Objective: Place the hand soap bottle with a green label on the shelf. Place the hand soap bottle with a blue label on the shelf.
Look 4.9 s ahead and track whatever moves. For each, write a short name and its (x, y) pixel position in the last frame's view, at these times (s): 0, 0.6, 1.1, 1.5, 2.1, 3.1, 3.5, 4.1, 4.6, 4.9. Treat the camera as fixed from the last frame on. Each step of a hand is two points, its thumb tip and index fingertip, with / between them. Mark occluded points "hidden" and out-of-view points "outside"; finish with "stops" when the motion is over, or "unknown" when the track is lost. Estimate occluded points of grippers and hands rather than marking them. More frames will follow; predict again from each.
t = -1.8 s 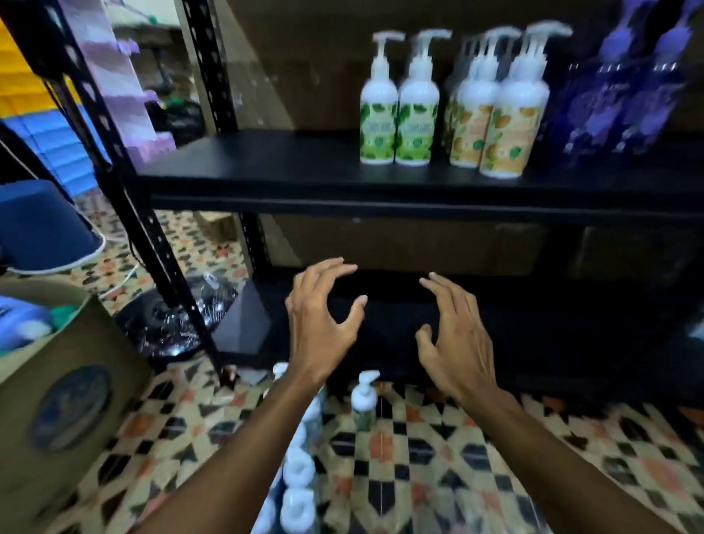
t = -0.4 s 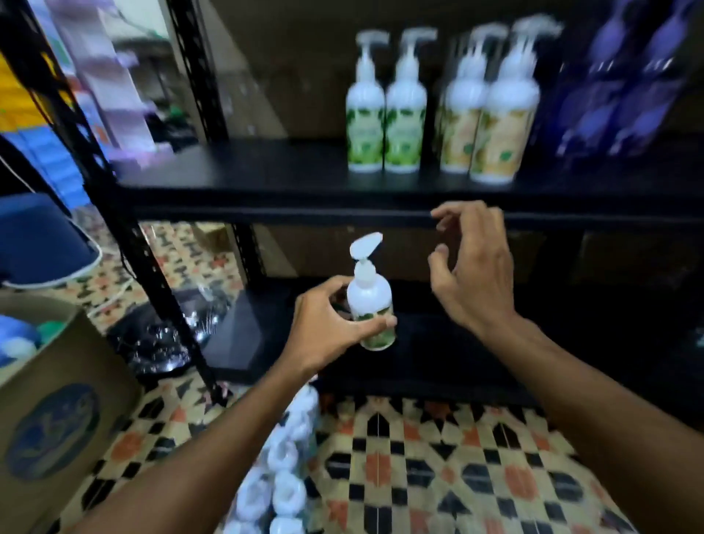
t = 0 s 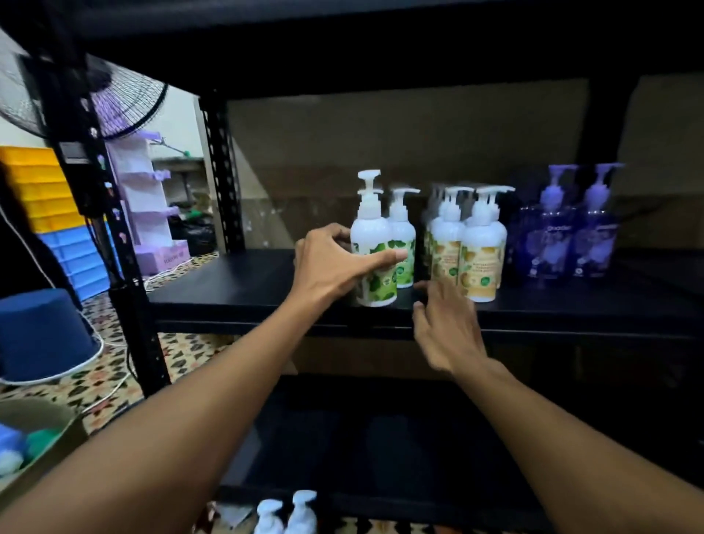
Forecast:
left hand: (405, 248)/(364, 246) (408, 280)/(361, 255) (396, 287)/(357, 258) (399, 283)/(359, 260) (395, 276)/(360, 255) (397, 293)/(359, 269) (366, 381)/(331, 331) outside outside outside
right hand: (416, 303)/(419, 291) (410, 340)/(417, 300) (409, 343)/(417, 297) (406, 344)/(418, 297) (406, 343)/(420, 296) (403, 347)/(415, 288) (408, 410)/(406, 341) outside outside outside

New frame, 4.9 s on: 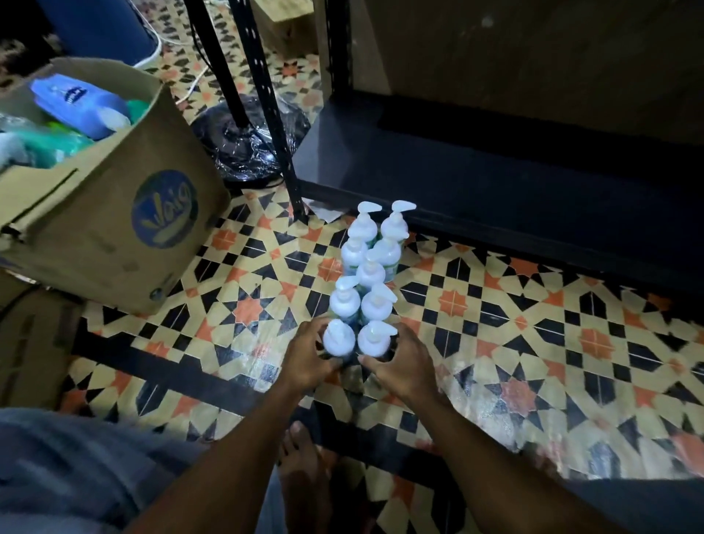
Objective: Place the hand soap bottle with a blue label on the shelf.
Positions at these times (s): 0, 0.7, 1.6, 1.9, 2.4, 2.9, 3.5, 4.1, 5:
blue-label pump soap bottle: (339, 340) (352, 340) outside outside outside outside outside outside outside
blue-label pump soap bottle: (374, 341) (403, 337) outside outside outside outside outside outside outside
left hand: (350, 360)/(338, 326) (370, 360)/(351, 313) outside outside outside outside outside outside outside
right hand: (357, 361)/(382, 329) (393, 354)/(404, 315) outside outside outside outside outside outside outside

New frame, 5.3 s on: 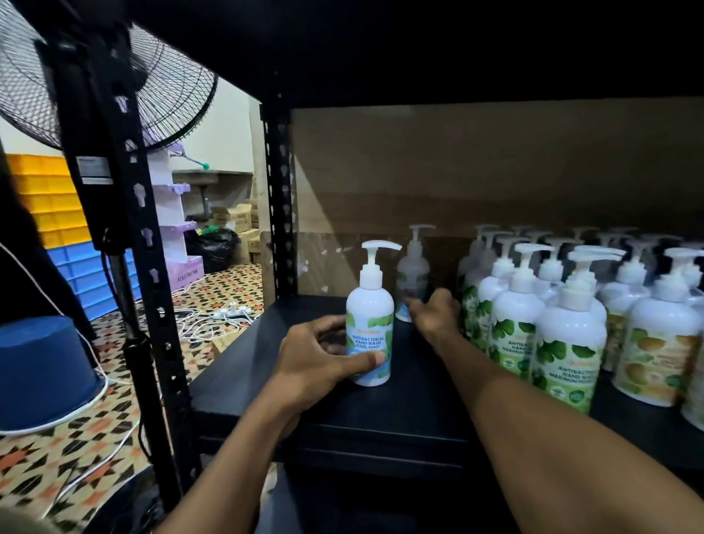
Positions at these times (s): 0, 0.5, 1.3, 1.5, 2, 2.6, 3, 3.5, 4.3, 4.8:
blue-label pump soap bottle: (370, 330) (370, 330) (369, 330) (368, 329) (372, 307) (376, 278) (379, 279) (379, 279) (379, 273) (379, 273)
left hand: (379, 359)/(361, 326) (380, 359)/(362, 327) (377, 362)/(364, 326) (378, 361)/(363, 326) (386, 334)/(368, 312) (393, 294)/(367, 290) (394, 299)/(374, 282) (386, 302)/(369, 280) (382, 357)/(363, 310) outside
right hand: (403, 295)/(420, 308) (409, 298)/(423, 304) (413, 365)/(415, 346) (412, 365)/(413, 345) (407, 363)/(409, 342) (405, 360)/(405, 342) (405, 360)/(406, 341) (405, 359)/(405, 339) (428, 383)/(416, 350) outside

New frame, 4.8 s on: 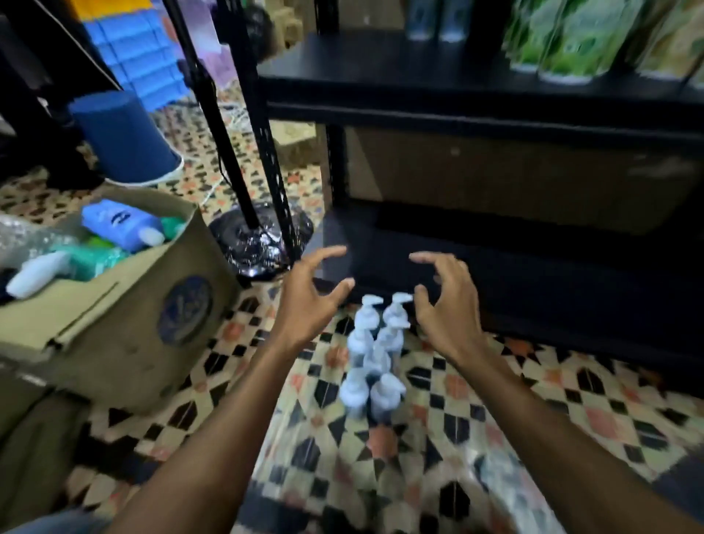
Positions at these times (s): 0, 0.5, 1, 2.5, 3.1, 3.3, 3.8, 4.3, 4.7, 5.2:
blue-label pump soap bottle: (354, 393) (355, 393) (353, 391) outside outside outside outside outside outside outside
blue-label pump soap bottle: (385, 397) (385, 397) (393, 389) (447, 9) (448, 11) (448, 11) (448, 11) (448, 11) (449, 10) (459, 12)
left hand: (350, 283)/(344, 255) (358, 420)/(352, 380) (368, 412)/(357, 377) (398, 35)/(378, 1) (396, 39)/(377, 6) (398, 42)/(379, 9) (397, 40)/(376, 10) (400, 50)/(379, 16) (401, 49)/(381, 15) (400, 53)/(383, 19)
right hand: (422, 290)/(413, 260) (379, 424)/(392, 382) (379, 408)/(397, 381) (427, 38)/(455, 11) (432, 59)/(465, 70) (430, 60)/(468, 77) (416, 67)/(461, 68) (416, 66)/(461, 61) (414, 49)/(450, 64) (438, 35)/(466, 29)

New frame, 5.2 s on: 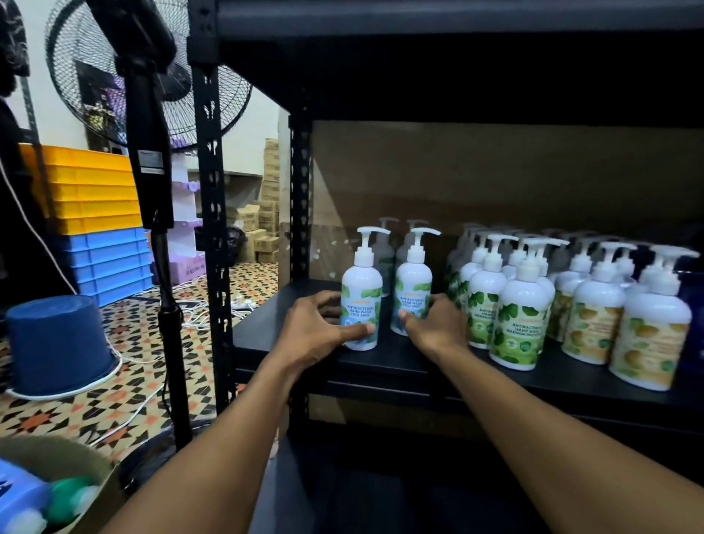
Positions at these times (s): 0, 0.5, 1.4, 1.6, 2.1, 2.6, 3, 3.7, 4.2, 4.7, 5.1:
blue-label pump soap bottle: (361, 303) (363, 302) (360, 301) (360, 304) (360, 301) (371, 278) stops
blue-label pump soap bottle: (412, 294) (410, 278) stops
left hand: (370, 333)/(354, 303) (372, 330)/(354, 303) (370, 328)/(354, 303) (370, 329)/(355, 303) (377, 321)/(354, 290) (388, 297)/(368, 285) (389, 292)/(370, 280) (384, 295)/(371, 279) (394, 294)/(366, 277) (350, 413)/(339, 366) outside
right hand: (399, 310)/(420, 305) (402, 291)/(419, 290) (399, 291)/(420, 289) (393, 298)/(429, 291) (395, 331)/(407, 325) (393, 331)/(405, 322) (393, 330)/(404, 324) (394, 331)/(404, 325) (394, 331)/(405, 326) (405, 427)/(405, 375) outside

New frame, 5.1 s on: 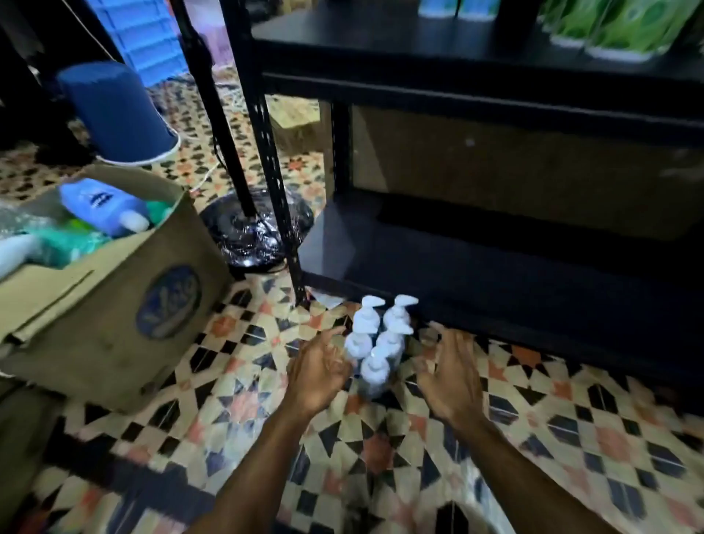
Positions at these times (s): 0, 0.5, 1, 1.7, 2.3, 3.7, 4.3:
blue-label pump soap bottle: (375, 371) (375, 371) (375, 371) (375, 371) (377, 377) outside outside
blue-label pump soap bottle: (391, 345) (391, 345) (385, 342) (397, 354) (403, 367) outside outside
left hand: (356, 358)/(353, 331) (356, 368)/(353, 333) (357, 371)/(348, 338) (352, 394)/(333, 370) (392, 390)/(374, 369) outside outside
right hand: (415, 356)/(433, 322) (390, 353)/(402, 331) (382, 358)/(391, 331) (390, 367)/(399, 342) (395, 386)/(399, 358) outside outside

